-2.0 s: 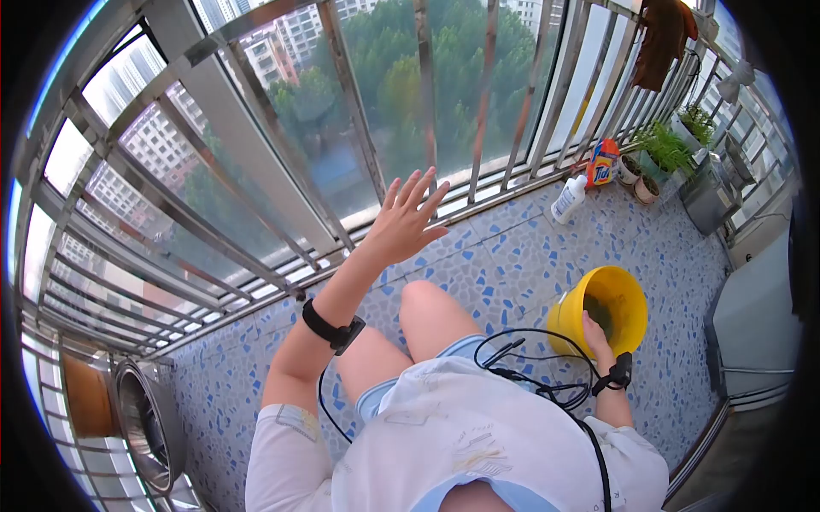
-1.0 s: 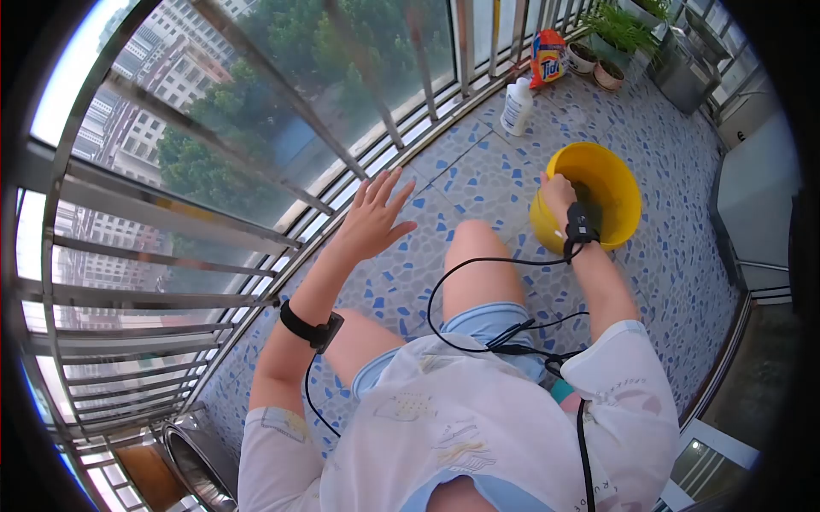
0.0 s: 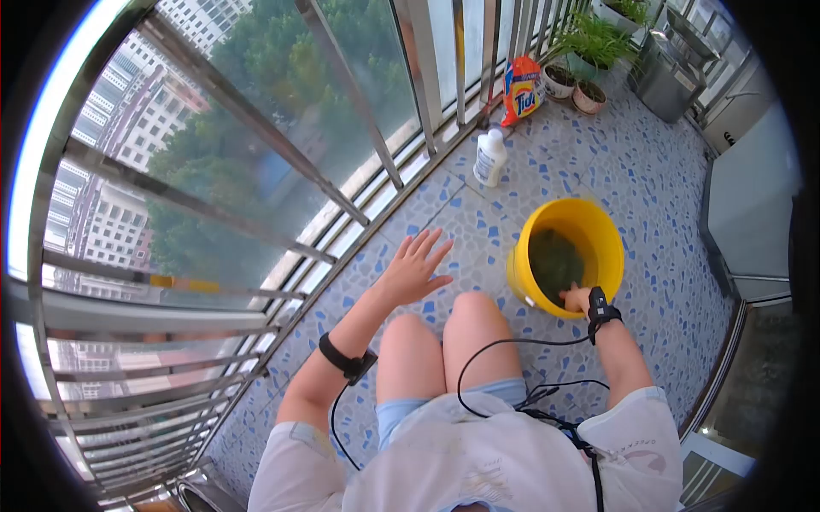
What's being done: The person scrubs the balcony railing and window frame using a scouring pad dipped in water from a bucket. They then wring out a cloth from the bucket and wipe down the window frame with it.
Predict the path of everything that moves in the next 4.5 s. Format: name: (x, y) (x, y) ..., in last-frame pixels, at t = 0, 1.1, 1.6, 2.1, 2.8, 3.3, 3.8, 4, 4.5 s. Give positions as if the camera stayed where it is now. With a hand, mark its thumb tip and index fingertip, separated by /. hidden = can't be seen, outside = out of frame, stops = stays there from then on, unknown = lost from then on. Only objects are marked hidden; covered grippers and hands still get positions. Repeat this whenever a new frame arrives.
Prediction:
steel wool scouring pad: hidden (611, 235) (595, 255) (565, 276) (568, 264) (675, 200) (734, 184) (721, 160) (695, 111)
right hand: (567, 301)/(558, 291) (614, 249)/(610, 223) (601, 262)/(600, 242) (575, 275)/(571, 266) (571, 264)/(575, 256) (675, 218)/(684, 187) (723, 186)/(736, 165) (717, 150)/(723, 138) (695, 112)/(684, 108)

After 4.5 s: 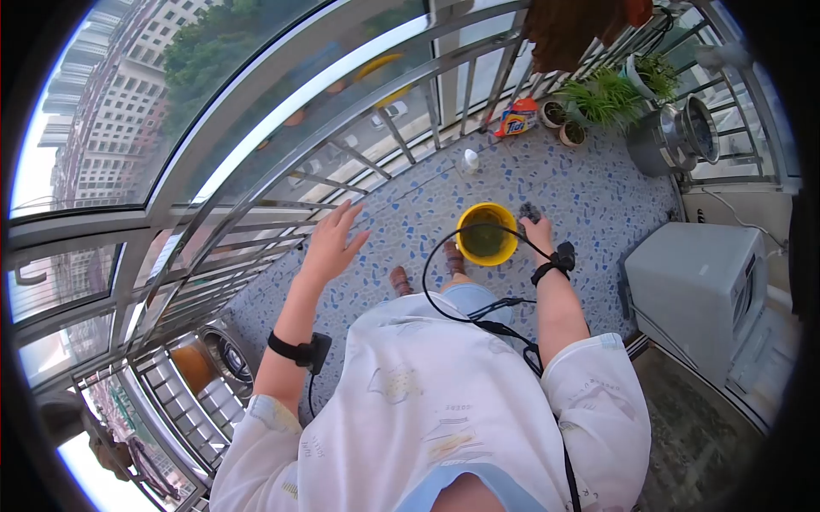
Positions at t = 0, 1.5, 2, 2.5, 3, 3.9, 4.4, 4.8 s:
steel wool scouring pad: (529, 214) (442, 8) (293, 114) (370, 60) (475, 7) (272, 135) (224, 183) (366, 57)
left hand: (367, 232)/(360, 203) (351, 235)/(338, 209) (318, 278)/(302, 258) (317, 287)/(302, 269) (321, 282)/(307, 265) (307, 273)/(298, 259) (293, 294)/(277, 278) (299, 297)/(284, 282)
right hand: (522, 215)/(527, 209) (446, 23)/outside (306, 121)/(277, 90) (386, 47)/(361, 34) (485, 16)/outside (274, 136)/(268, 123) (227, 171)/(221, 169) (371, 62)/(356, 44)

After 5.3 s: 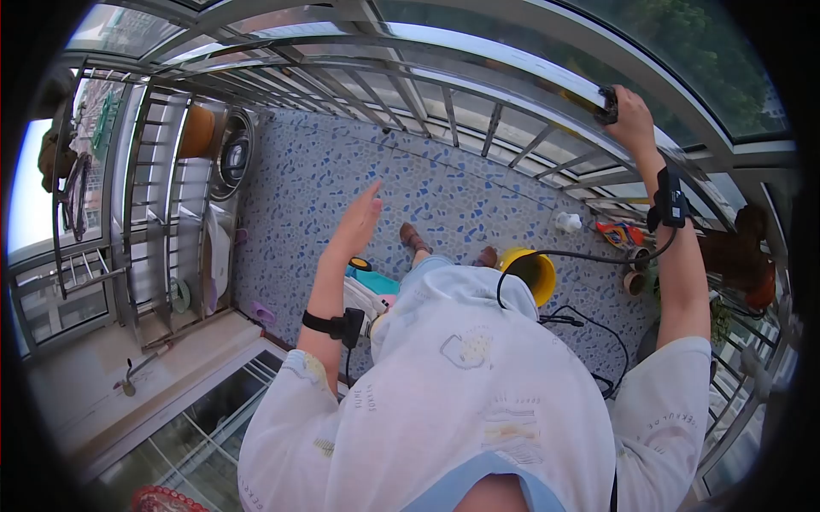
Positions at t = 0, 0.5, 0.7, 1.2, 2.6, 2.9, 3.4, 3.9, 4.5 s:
steel wool scouring pad: (606, 105) (412, 39) (340, 33) (277, 37) (233, 46) (287, 34) (294, 34) (221, 47) (199, 52)
left hand: (379, 197)/(377, 180) (328, 194)/(328, 177) (293, 216)/(293, 202) (255, 198)/(260, 189) (200, 177)/(208, 171) (196, 161)/(204, 153) (192, 172)/(200, 165) (183, 193)/(190, 187) (180, 216)/(190, 214)
right hand: (603, 110)/(611, 88) (418, 44)/(423, 25) (347, 30)/(350, 21) (280, 41)/(284, 25) (236, 50)/(239, 34) (289, 44)/(291, 23) (292, 45)/(296, 19) (214, 61)/(225, 34) (196, 62)/(202, 43)

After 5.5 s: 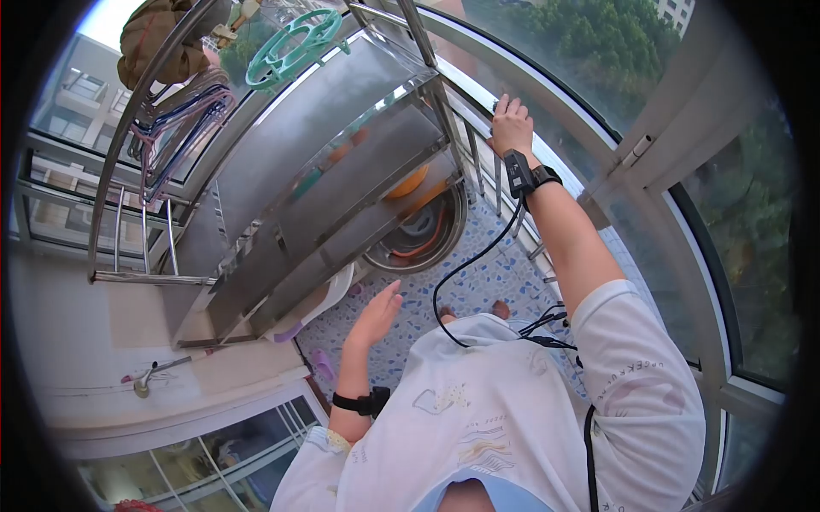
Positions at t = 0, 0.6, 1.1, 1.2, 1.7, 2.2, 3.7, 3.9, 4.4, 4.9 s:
steel wool scouring pad: (495, 118) (454, 83) (458, 88) (463, 91) (443, 79) (488, 112) (606, 162) (614, 153) (617, 162) (623, 155)
left hand: (399, 292)/(396, 280) (375, 216)/(377, 207) (382, 190)/(390, 183) (384, 186)/(393, 178) (378, 198)/(384, 190) (406, 189)/(414, 178) (587, 160)/(613, 147) (600, 148)/(622, 137) (612, 157)/(622, 149) (612, 149)/(627, 148)
right hand: (492, 132)/(508, 91) (451, 98)/(461, 59) (457, 112)/(462, 63) (460, 114)/(466, 66) (445, 100)/(444, 55) (491, 135)/(492, 88) (611, 153)/(615, 159) (611, 147)/(618, 151) (619, 162)/(621, 163) (616, 154)/(627, 149)

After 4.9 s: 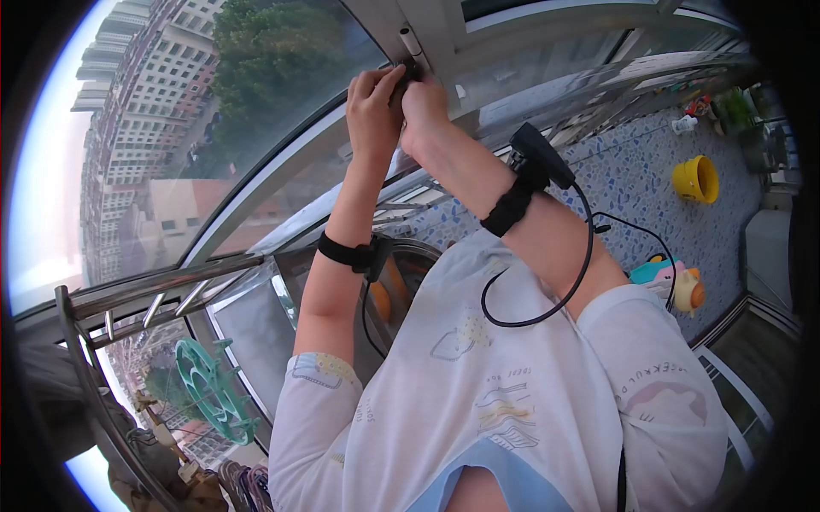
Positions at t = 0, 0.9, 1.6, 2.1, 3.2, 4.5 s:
steel wool scouring pad: (410, 73) (406, 76) (418, 84) (408, 78) (409, 92) (422, 81)
left hand: (401, 85)/(402, 65) (394, 101)/(395, 75) (408, 108)/(412, 88) (400, 107)/(400, 86) (402, 108)/(405, 87) (409, 107)/(414, 85)
right hand: (408, 82)/(401, 64) (388, 93)/(400, 71) (398, 104)/(402, 85) (388, 100)/(398, 82) (389, 99)/(388, 89) (404, 88)/(397, 79)

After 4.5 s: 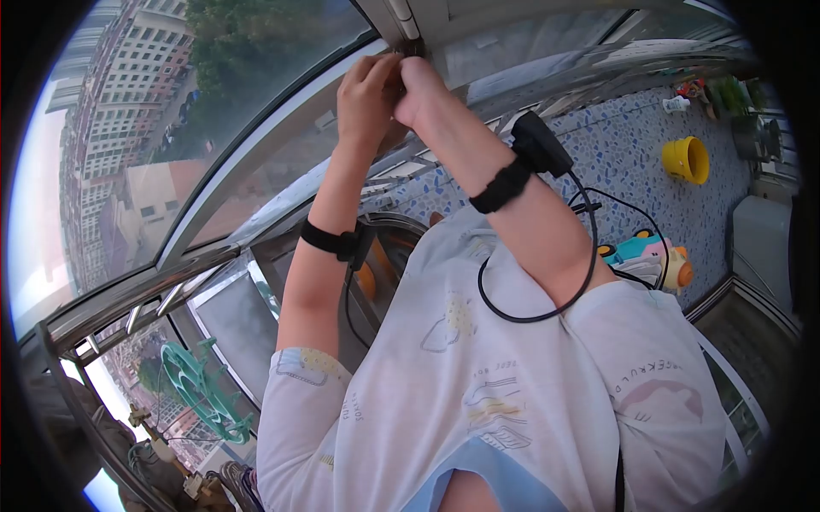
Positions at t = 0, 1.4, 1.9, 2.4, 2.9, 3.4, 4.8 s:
steel wool scouring pad: (409, 50) (419, 50) (424, 44) (422, 45) (418, 53) (336, 106) (374, 53)
left hand: (394, 79)/(400, 55) (409, 76)/(411, 53) (415, 73)/(418, 48) (413, 76)/(416, 52) (412, 76)/(415, 51) (356, 111)/(328, 83) (379, 57)/(353, 32)
right hand: (388, 57)/(379, 47) (402, 56)/(398, 55) (405, 55)/(404, 49) (407, 57)/(406, 53) (403, 58)/(397, 50) (345, 89)/(337, 94) (388, 41)/(383, 40)

